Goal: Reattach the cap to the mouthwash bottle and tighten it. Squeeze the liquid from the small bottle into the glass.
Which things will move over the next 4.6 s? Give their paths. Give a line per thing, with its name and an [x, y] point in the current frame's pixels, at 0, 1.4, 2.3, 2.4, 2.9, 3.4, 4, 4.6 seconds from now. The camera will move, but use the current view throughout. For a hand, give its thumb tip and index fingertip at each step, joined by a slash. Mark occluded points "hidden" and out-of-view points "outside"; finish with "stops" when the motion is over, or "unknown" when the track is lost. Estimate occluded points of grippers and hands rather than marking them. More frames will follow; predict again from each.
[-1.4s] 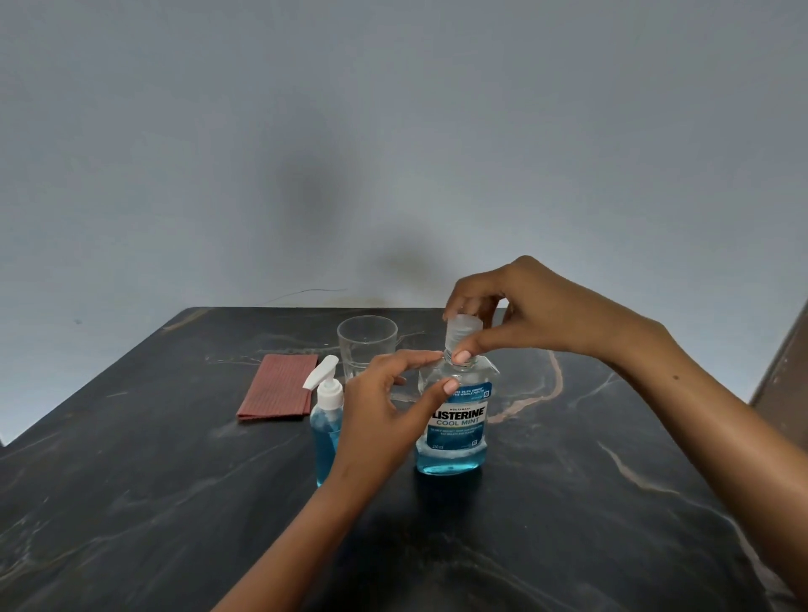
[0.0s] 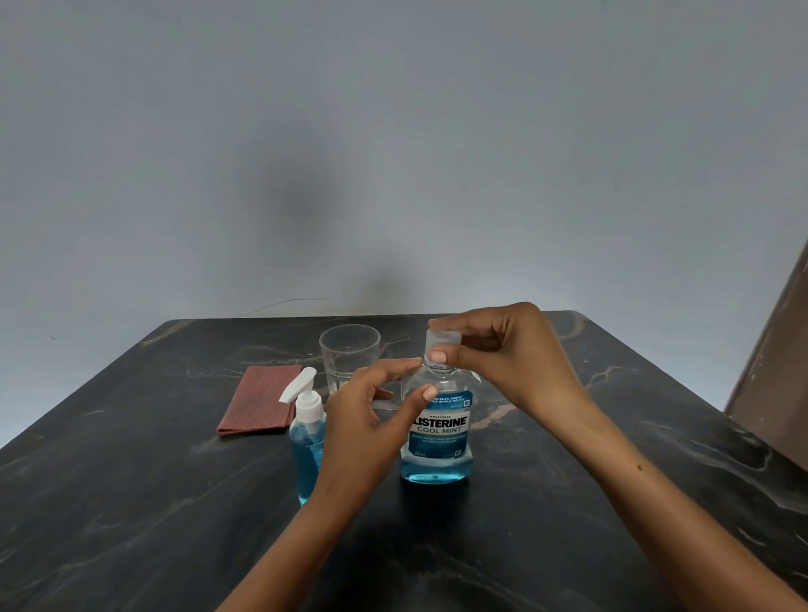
Listerine mouthwash bottle: [438, 421] [490, 441] stops
translucent mouthwash cap: [443, 346] [545, 346] stops
small blue pump bottle: [307, 442] [307, 442] [287, 441] [287, 441] [287, 442] [333, 487] [461, 469] [462, 466]
clear drinking glass: [350, 353] [350, 353] [348, 365] [348, 365] [374, 435] [371, 455] stops
left hand: [431, 385]/[421, 357] [315, 454]/[261, 392] [299, 447]/[284, 410] [300, 446]/[283, 408] [300, 447]/[284, 414] [336, 511]/[324, 458] [369, 465]/[321, 420] [387, 480]/[358, 402]
right hand: [431, 353]/[431, 321] [386, 385]/[380, 374] [328, 376]/[376, 338] [330, 378]/[377, 340] [360, 469]/[397, 390] [367, 493]/[392, 411] [446, 472]/[472, 406] [449, 478]/[455, 372]

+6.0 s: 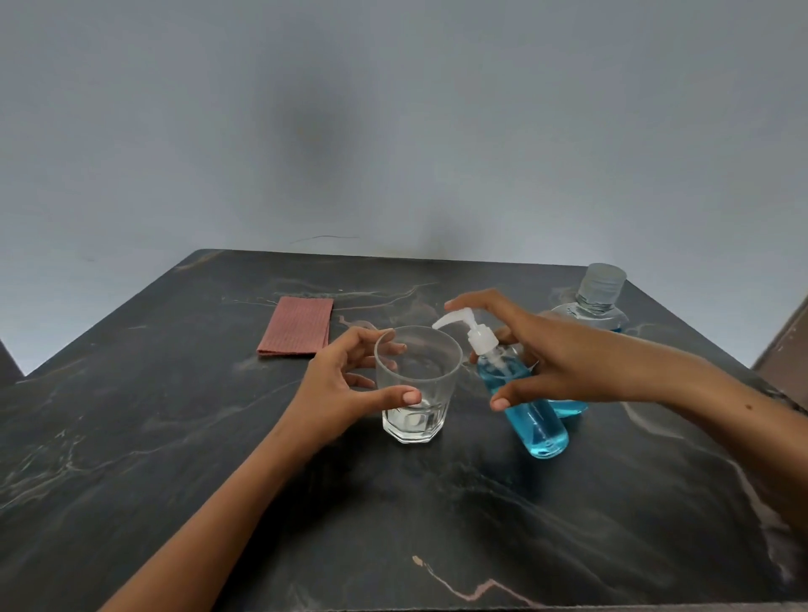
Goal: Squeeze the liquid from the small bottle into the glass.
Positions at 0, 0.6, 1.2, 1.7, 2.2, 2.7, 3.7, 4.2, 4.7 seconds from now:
small blue pump bottle: [513, 391] [511, 392] [516, 399] [517, 399] [513, 396] [518, 401] [502, 391] [455, 328] [435, 296]
clear drinking glass: [418, 384] [416, 383] [416, 383] [416, 383] [417, 383] [418, 384] [415, 381] [385, 331] [378, 301]
left hand: [419, 396]/[397, 336] [416, 390]/[397, 325] [416, 389]/[399, 324] [415, 390]/[400, 324] [416, 391]/[400, 325] [416, 390]/[400, 325] [426, 405]/[397, 326] [393, 346]/[375, 290] [378, 315]/[365, 270]
right hand: [480, 401]/[452, 305] [479, 401]/[445, 317] [471, 406]/[448, 329] [470, 406]/[446, 334] [470, 400]/[442, 320] [472, 404]/[449, 326] [477, 405]/[499, 339] [434, 329]/[457, 292] [416, 295]/[440, 268]

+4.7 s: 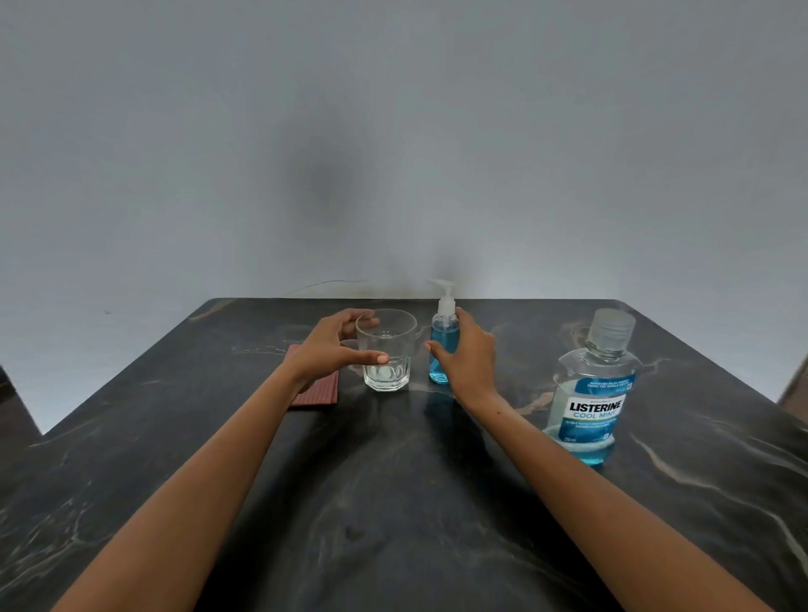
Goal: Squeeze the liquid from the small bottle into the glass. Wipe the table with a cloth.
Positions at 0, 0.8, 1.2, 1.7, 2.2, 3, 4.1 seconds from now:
Listerine mouthwash bottle: [592, 400] [592, 400] [599, 403] [510, 333] [505, 327] stops
translucent mouthwash cap: [611, 328] [611, 328] [599, 322] [518, 275] [513, 272] stops
folded red cloth: [316, 386] [316, 386] [316, 386] [316, 386] [316, 386] [295, 369] [327, 376]
left hand: [386, 363]/[372, 317] [412, 414]/[390, 378] [395, 409]/[378, 376] [374, 404]/[360, 377] [371, 404]/[354, 377] [283, 391]/[273, 374] [289, 401]/[283, 379]
right hand: [424, 341]/[446, 312] [575, 486]/[609, 424] [530, 430]/[614, 352] [473, 359]/[537, 300] [466, 351]/[531, 297] [287, 385]/[302, 347] [346, 353]/[330, 356]

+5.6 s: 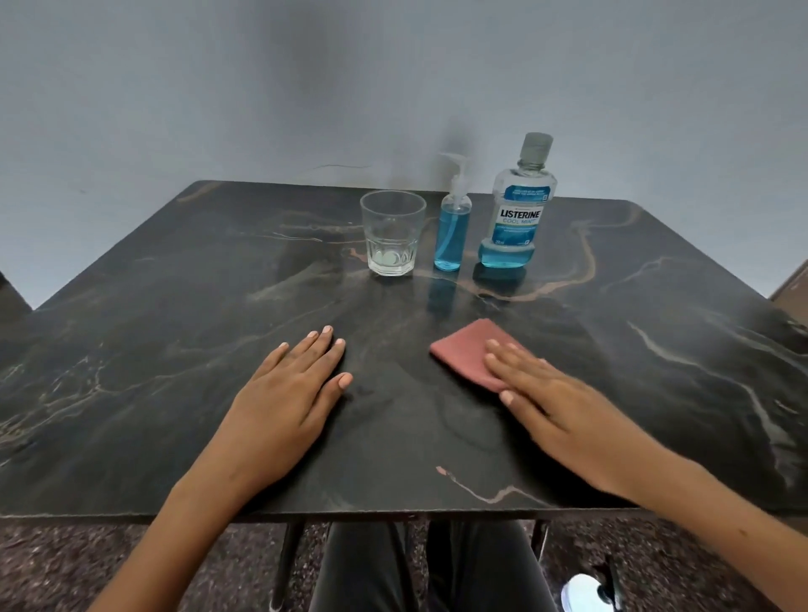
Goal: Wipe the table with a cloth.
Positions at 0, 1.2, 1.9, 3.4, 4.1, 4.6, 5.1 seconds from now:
folded red cloth: [477, 352] [333, 337] [367, 415] [516, 312] [379, 437] [490, 323] [378, 272]
left hand: [344, 374]/[347, 326] [300, 366]/[307, 327] [342, 364]/[340, 329] [371, 373]/[369, 324] [295, 317]/[312, 319] [359, 298]/[362, 300] [390, 239]/[385, 231]
right hand: [498, 389]/[481, 342] [354, 366]/[326, 336] [406, 426]/[355, 419] [528, 339]/[506, 307] [424, 434]/[378, 443] [521, 314]/[484, 293] [386, 261]/[362, 221]

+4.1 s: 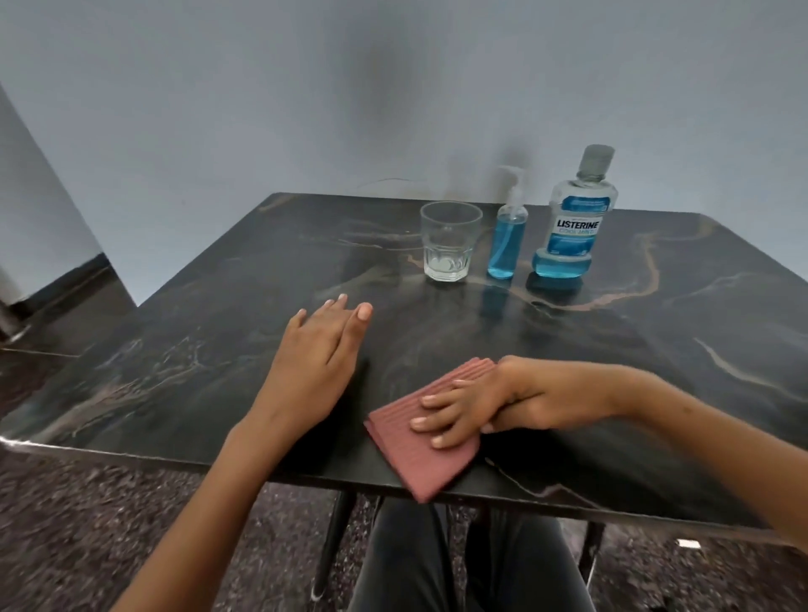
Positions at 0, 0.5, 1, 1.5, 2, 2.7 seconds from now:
folded red cloth: [432, 424] [542, 325] [436, 274] [379, 246] [365, 263] [369, 255]
left hand: [363, 309]/[374, 315] [419, 295]/[421, 299] [449, 244]/[444, 236] [375, 212]/[379, 203] [353, 276]/[351, 257] [355, 280]/[357, 258]
right hand: [473, 427]/[430, 431] [575, 319]/[538, 297] [444, 264]/[424, 226] [397, 258]/[400, 243] [375, 277]/[380, 267] [370, 279]/[370, 257]

